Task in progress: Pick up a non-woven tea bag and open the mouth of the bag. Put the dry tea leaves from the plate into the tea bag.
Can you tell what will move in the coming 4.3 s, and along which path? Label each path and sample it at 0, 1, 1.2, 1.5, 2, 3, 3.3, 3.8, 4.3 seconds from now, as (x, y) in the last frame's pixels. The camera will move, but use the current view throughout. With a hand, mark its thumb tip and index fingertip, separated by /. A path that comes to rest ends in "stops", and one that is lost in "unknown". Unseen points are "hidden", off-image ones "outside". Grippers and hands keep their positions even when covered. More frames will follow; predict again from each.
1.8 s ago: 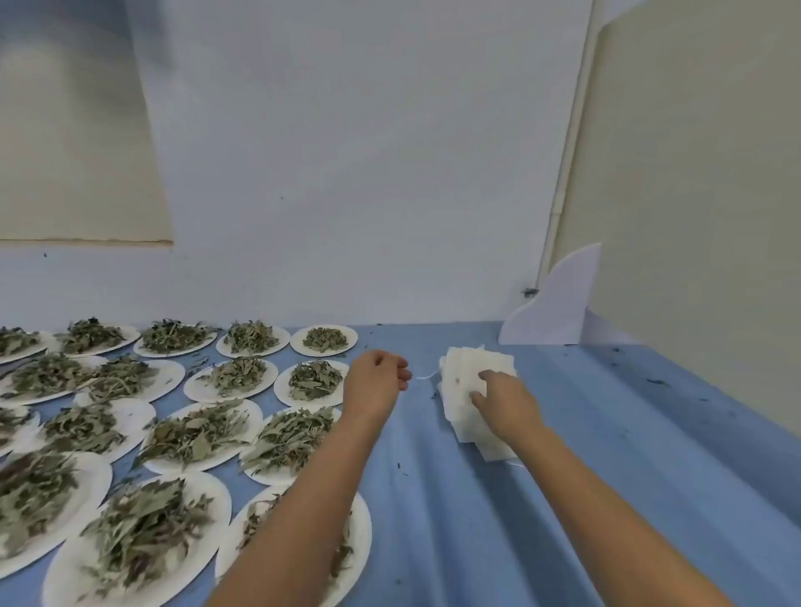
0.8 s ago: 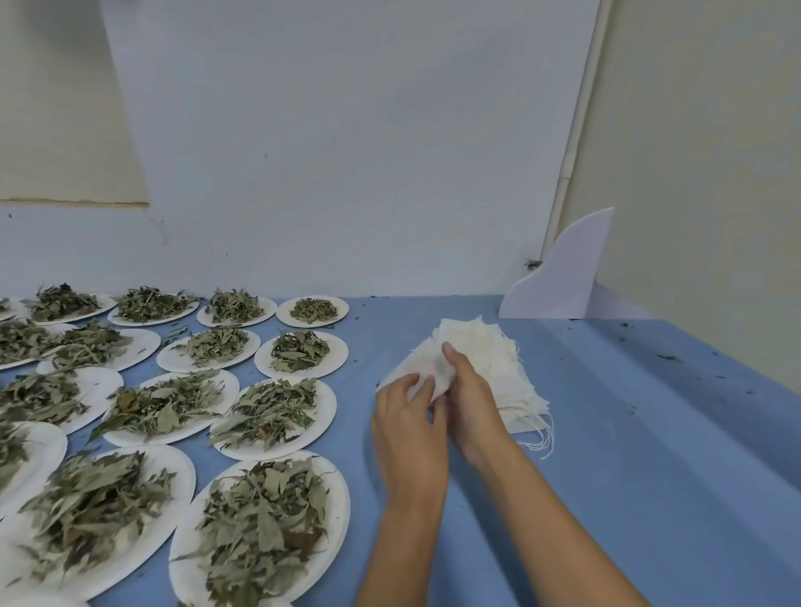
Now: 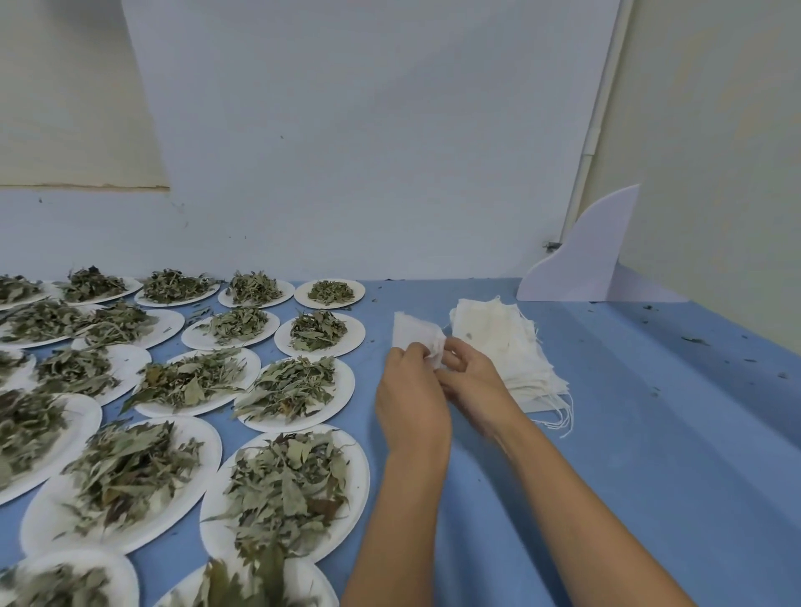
white non-woven tea bag: (418, 337) (379, 307) (360, 306) (312, 290) (310, 301) (377, 326) (380, 332) (379, 338) (378, 330)
white paper plate: (294, 394) (294, 394) (294, 394) (294, 394) (309, 392) (436, 409) (434, 418) stops
bunch of dry tea leaves: (290, 387) (290, 387) (290, 387) (290, 387) (312, 385) (431, 401) (425, 411) stops
left hand: (416, 359)/(421, 353) (391, 331)/(398, 331) (361, 324)/(373, 330) (303, 296)/(317, 312) (304, 302)/(319, 314) (368, 327)/(378, 324) (372, 336)/(382, 332) (379, 341)/(390, 343) (383, 340)/(392, 336)
right hand: (422, 369)/(418, 343) (416, 351)/(420, 334) (408, 344)/(402, 330) (369, 382)/(373, 387) (361, 394)/(370, 389) (479, 387)/(489, 393) (481, 362)/(487, 381) (409, 356)/(414, 333) (405, 362)/(404, 341)

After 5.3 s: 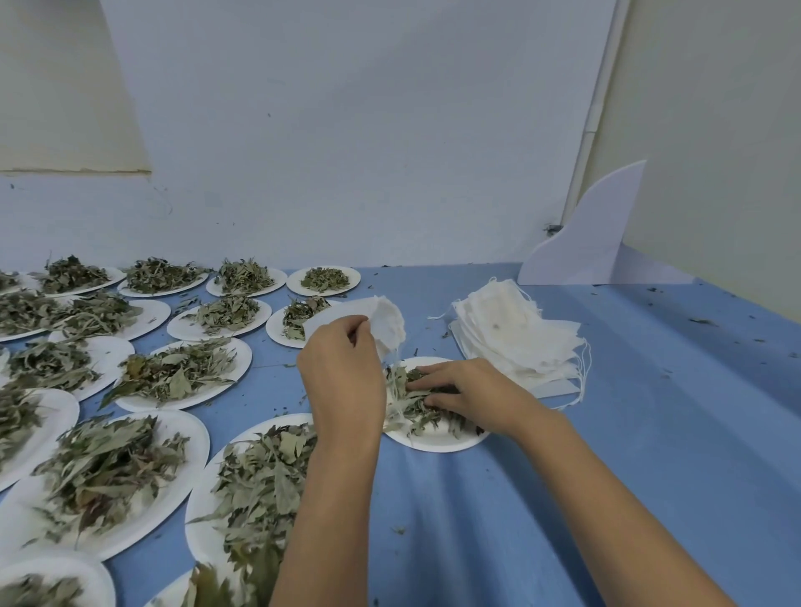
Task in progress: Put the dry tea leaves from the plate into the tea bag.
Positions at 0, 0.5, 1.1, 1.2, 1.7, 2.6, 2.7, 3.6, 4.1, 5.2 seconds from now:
white non-woven tea bag: (363, 319) (345, 314) (350, 340) (352, 340) (364, 331) (345, 325) (350, 315) (366, 306) (370, 300) (399, 306)
bunch of dry tea leaves: (423, 399) (428, 377) (442, 350) (440, 352) (434, 362) (432, 364) (430, 366) (422, 380) (426, 377) (436, 385)
left hand: (356, 322)/(373, 338) (351, 320)/(365, 340) (365, 350)/(395, 362) (368, 350)/(376, 343) (373, 344)/(378, 340) (384, 328)/(390, 324) (389, 327)/(398, 325) (419, 349)/(402, 345) (413, 340)/(402, 328) (441, 328)/(447, 333)
right hand: (425, 396)/(404, 385) (433, 365)/(419, 347) (449, 328)/(442, 312) (446, 332)/(437, 317) (439, 348)/(436, 337) (434, 350)/(426, 335) (435, 347)/(424, 332) (424, 352)/(414, 337) (434, 338)/(420, 329) (438, 341)/(443, 319)

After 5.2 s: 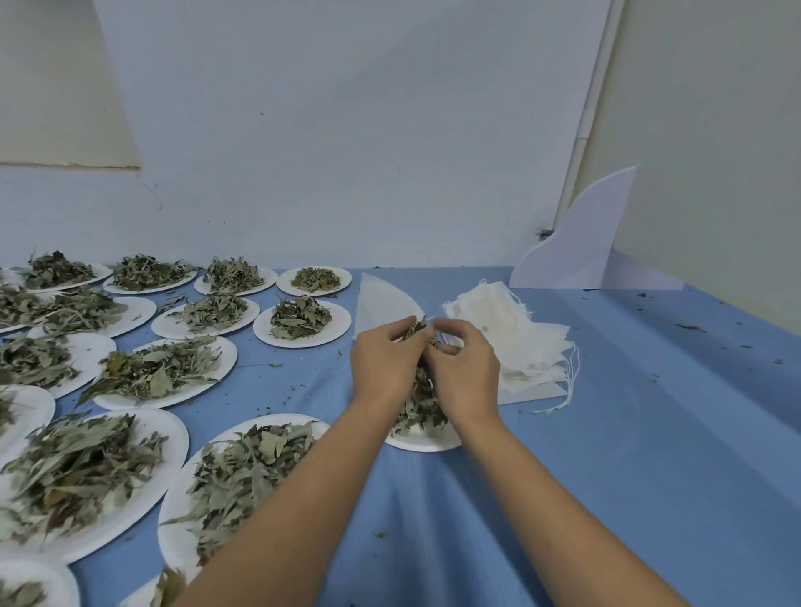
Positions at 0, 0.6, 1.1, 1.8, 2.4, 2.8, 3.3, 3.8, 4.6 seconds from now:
white non-woven tea bag: (386, 305) (385, 301) (398, 305) (430, 321) (434, 320) (448, 325) (415, 316) stops
left hand: (427, 328)/(434, 334) (415, 340)/(402, 319) (406, 345)/(391, 319) (372, 334)/(370, 317) (403, 325)/(403, 329) (423, 353)/(437, 340) (396, 337)/(394, 319) (387, 330)/(380, 324) (404, 346)/(396, 330)
right hand: (425, 342)/(430, 319) (423, 332)/(435, 309) (430, 334)/(422, 322) (407, 340)/(405, 348) (431, 333)/(424, 348) (453, 342)/(451, 360) (422, 337)/(425, 361) (412, 360)/(394, 339) (419, 347)/(413, 355)

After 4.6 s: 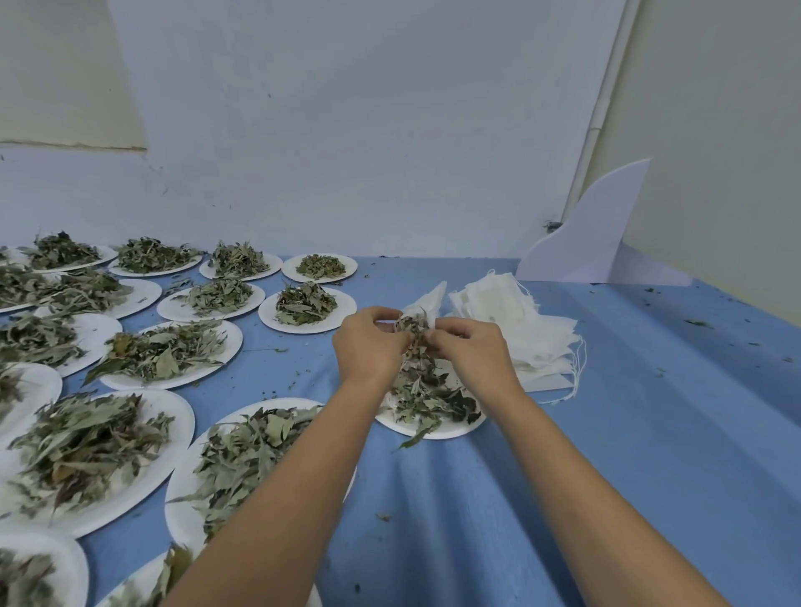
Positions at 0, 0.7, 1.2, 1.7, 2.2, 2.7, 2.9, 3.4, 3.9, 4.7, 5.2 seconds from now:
white non-woven tea bag: (423, 308) (411, 303) (421, 300) (424, 312) (422, 321) (425, 318) (427, 317) (399, 289) (402, 300) stops
bunch of dry tea leaves: (424, 378) (424, 381) (421, 384) (424, 393) (424, 393) (424, 393) (424, 393) (424, 393) (414, 393) (403, 374) (413, 385)
left hand: (411, 334)/(403, 317) (399, 337)/(392, 325) (415, 333)/(411, 323) (420, 346)/(427, 337) (399, 307)/(398, 307) (374, 312)/(381, 310) (399, 312)/(401, 319) (367, 280)/(373, 284) (369, 290)/(377, 294) stops
right hand: (426, 335)/(420, 343) (411, 341)/(419, 336) (423, 327)/(435, 330) (443, 328)/(459, 340) (439, 316)/(439, 344) (444, 317)/(434, 336) (443, 316)/(433, 336) (379, 374)/(375, 342) (389, 369)/(385, 362) (380, 385)/(376, 334) (384, 370)/(377, 358)

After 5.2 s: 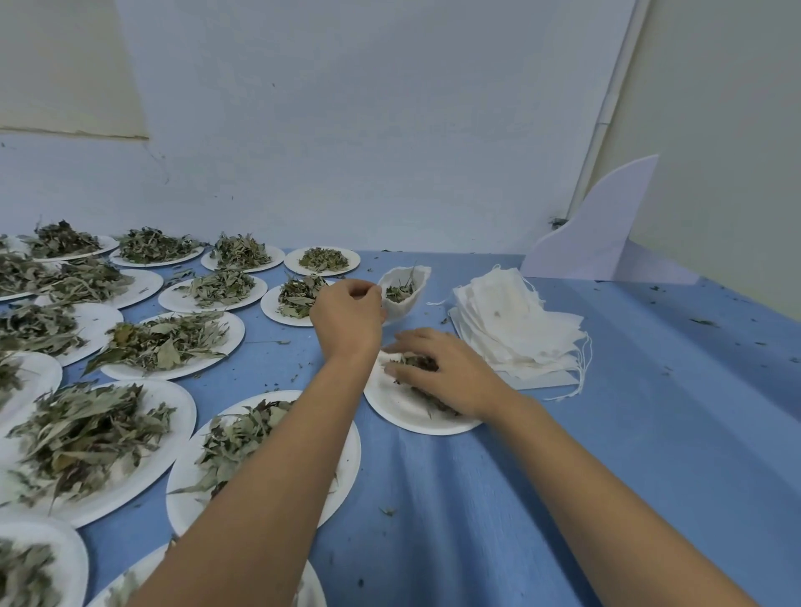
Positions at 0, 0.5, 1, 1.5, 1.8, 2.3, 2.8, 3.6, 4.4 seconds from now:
white non-woven tea bag: (403, 292) (407, 295) (410, 300) (408, 301) (409, 301) (404, 293) (415, 309) (372, 327) (361, 332)
bunch of dry tea leaves: (421, 378) (414, 375) (410, 378) (417, 383) (412, 379) (418, 377) (454, 344) (452, 356) (445, 364)
left hand: (369, 285)/(379, 290) (374, 289)/(387, 294) (377, 296)/(390, 301) (374, 297)/(387, 301) (375, 299)/(389, 302) (374, 291)/(385, 293) (389, 298)/(393, 301) (433, 329)/(436, 328) (432, 343)/(426, 328)
right hand: (388, 364)/(381, 351) (387, 403)/(381, 337) (393, 388)/(390, 367) (405, 376)/(396, 355) (411, 380)/(400, 369) (428, 358)/(416, 349) (437, 320)/(435, 306) (452, 329)/(444, 335) (446, 328)/(432, 344)

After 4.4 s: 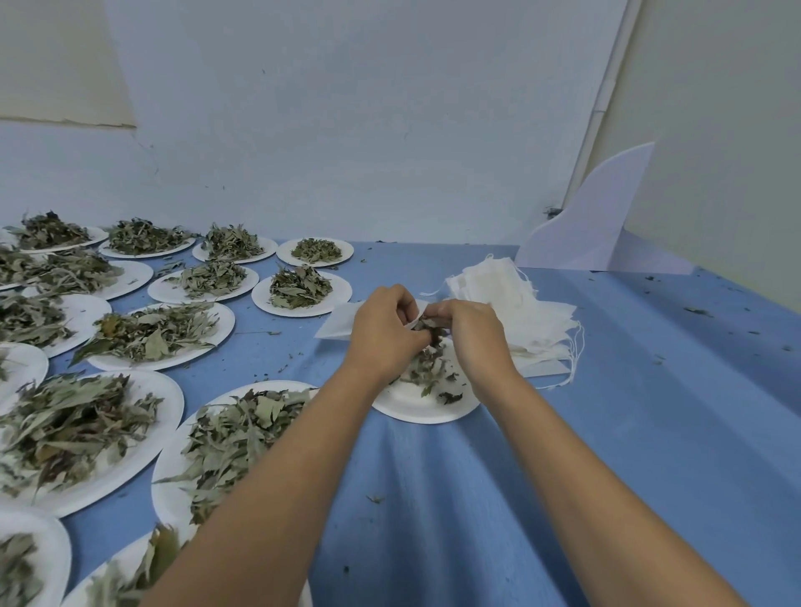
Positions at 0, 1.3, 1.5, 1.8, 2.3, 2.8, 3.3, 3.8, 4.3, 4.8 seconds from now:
white non-woven tea bag: (350, 322) (411, 318) (413, 316) (416, 316) (417, 313) (421, 312) (419, 307) (428, 310) (414, 310) (407, 313)
bunch of dry tea leaves: (429, 350) (418, 343) (414, 324) (414, 318) (418, 314) (421, 312) (421, 304) (429, 311) (418, 310) hidden
left hand: (422, 332)/(415, 317) (397, 312)/(395, 308) (415, 315)/(396, 314) (401, 304)/(400, 309) (413, 322)/(403, 311) (401, 318)/(399, 311) (408, 301)/(404, 301) (413, 300)/(419, 300) (415, 307)/(413, 308) (401, 299)/(402, 299)
right hand: (437, 317)/(422, 333) (423, 316)/(417, 315) (434, 316)/(418, 308) (427, 337)/(415, 301) (426, 322)/(415, 307) (425, 322)/(422, 311) (444, 315)/(429, 294) (451, 318)/(446, 320) (425, 311)/(411, 300) (417, 306)/(408, 316)

